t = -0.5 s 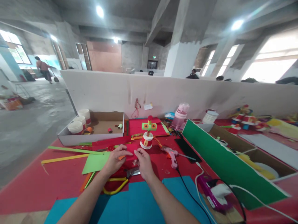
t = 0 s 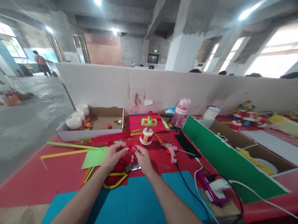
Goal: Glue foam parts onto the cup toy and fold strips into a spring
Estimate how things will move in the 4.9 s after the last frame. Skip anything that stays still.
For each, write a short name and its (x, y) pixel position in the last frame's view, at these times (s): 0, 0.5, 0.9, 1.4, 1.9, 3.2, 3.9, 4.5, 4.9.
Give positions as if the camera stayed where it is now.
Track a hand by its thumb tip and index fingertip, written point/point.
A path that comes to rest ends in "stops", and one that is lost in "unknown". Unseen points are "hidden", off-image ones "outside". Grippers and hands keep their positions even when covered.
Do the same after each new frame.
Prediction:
left hand: (129, 148)/(127, 148) (128, 147)/(125, 149) (128, 147)/(125, 149) (129, 149)/(129, 146) (127, 146)/(126, 149) (129, 147)/(126, 152) (130, 149)/(127, 153) (134, 152)/(131, 155) (131, 150)/(127, 156)

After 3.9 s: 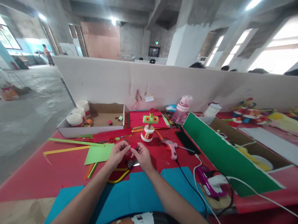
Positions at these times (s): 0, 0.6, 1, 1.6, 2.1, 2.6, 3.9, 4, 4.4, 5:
small red foam piece: (132, 149) (134, 149) (133, 152) (144, 144) (146, 141) (148, 141) (142, 148) (143, 148) (141, 149) (140, 150)
yellow-handled scissors: (127, 169) (127, 169) (127, 169) (127, 169) (123, 169) (98, 164) (115, 166) (116, 165) stops
left hand: (132, 146)/(129, 149) (136, 149)/(133, 151) (133, 147)/(129, 153) (127, 153)/(124, 158) (113, 174)/(122, 162) (99, 163)/(104, 155) (110, 168)/(117, 163) (110, 167)/(117, 163) (112, 168)/(118, 165) (112, 168)/(119, 165)
right hand: (131, 148)/(134, 148) (136, 144)/(137, 146) (134, 145)/(137, 148) (140, 144)/(141, 142) (145, 143)/(145, 144) (145, 142)/(146, 142) (140, 150)/(141, 151) (140, 151)/(141, 151) (139, 152)/(140, 152) (137, 153)/(138, 153)

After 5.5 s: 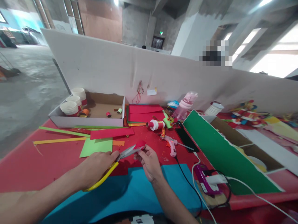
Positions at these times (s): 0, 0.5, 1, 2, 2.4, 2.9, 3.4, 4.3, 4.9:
small red foam piece: (141, 146) (141, 145) (140, 145) (140, 146) (140, 147) (140, 148) (139, 148) (139, 146) (140, 136)
yellow-handled scissors: (116, 160) (116, 160) (116, 160) (115, 159) (115, 160) (115, 161) (116, 162) (117, 162) (118, 142)
left hand: (110, 163)/(117, 160) (111, 162)/(117, 159) (112, 162)/(117, 159) (112, 160)/(117, 156) (113, 161)/(117, 158) (111, 162)/(117, 158) (111, 164)/(118, 159) (113, 164)/(118, 161) (118, 146)/(121, 143)
right hand: (138, 148)/(138, 147) (138, 148)/(138, 147) (139, 147)/(139, 147) (142, 146)/(143, 148) (143, 145)/(144, 148) (143, 146)/(143, 147) (142, 146)/(142, 147) (141, 148)/(141, 148) (140, 134)/(142, 134)

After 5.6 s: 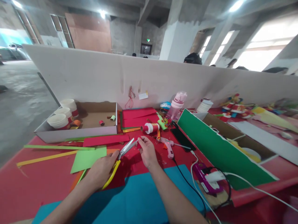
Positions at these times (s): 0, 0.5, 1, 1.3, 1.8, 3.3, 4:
yellow-handled scissors: (118, 159) (119, 158) (119, 157) (119, 157) (118, 157) (112, 161) (114, 160)
left hand: (112, 164)/(118, 156) (115, 163)/(120, 156) (114, 163)/(120, 157) (115, 163)/(119, 157) (114, 163)/(118, 160) (109, 165)/(113, 164) (111, 165)/(115, 164)

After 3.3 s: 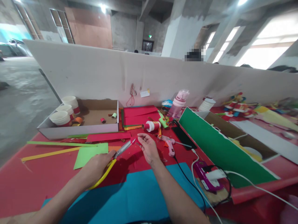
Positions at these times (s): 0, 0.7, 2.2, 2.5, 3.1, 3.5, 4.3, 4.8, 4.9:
small red foam piece: (135, 140) (134, 139) (127, 145) (135, 144) (135, 143) stops
yellow-handled scissors: (114, 158) (116, 157) (111, 144) (116, 148) (122, 155) (122, 155) (122, 156) (120, 156) (120, 157)
left hand: (111, 162)/(115, 160) (113, 162)/(116, 161) (124, 148)/(119, 141) (117, 154)/(118, 150) (117, 162)/(121, 155) (117, 163)/(121, 155) (116, 164)/(120, 158) (114, 166)/(119, 158) (113, 166)/(118, 159)
right hand: (138, 138)/(139, 135) (137, 139)/(138, 135) (125, 148)/(127, 148) (134, 140)/(137, 140) (137, 139)/(140, 140) (136, 140)/(138, 140) stops

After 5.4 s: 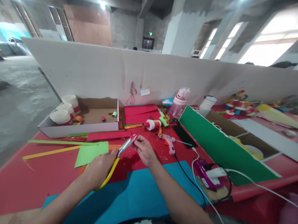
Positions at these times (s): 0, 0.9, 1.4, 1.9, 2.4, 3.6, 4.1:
small red foam piece: (134, 140) (133, 141) (134, 140) (140, 139) (140, 139) (130, 140) (130, 142)
yellow-handled scissors: (117, 156) (116, 157) (116, 158) (107, 152) (105, 170) stops
left hand: (112, 163)/(116, 159) (109, 164)/(115, 159) (111, 163)/(117, 158) (104, 155)/(107, 149) (103, 172)/(110, 162) (129, 138)/(128, 142) (130, 138)/(127, 145)
right hand: (134, 140)/(136, 141) (133, 140)/(132, 141) (134, 140)/(134, 141) (140, 136)/(141, 136) (140, 135)/(142, 136) (133, 138)/(132, 138) (132, 141)/(133, 143)

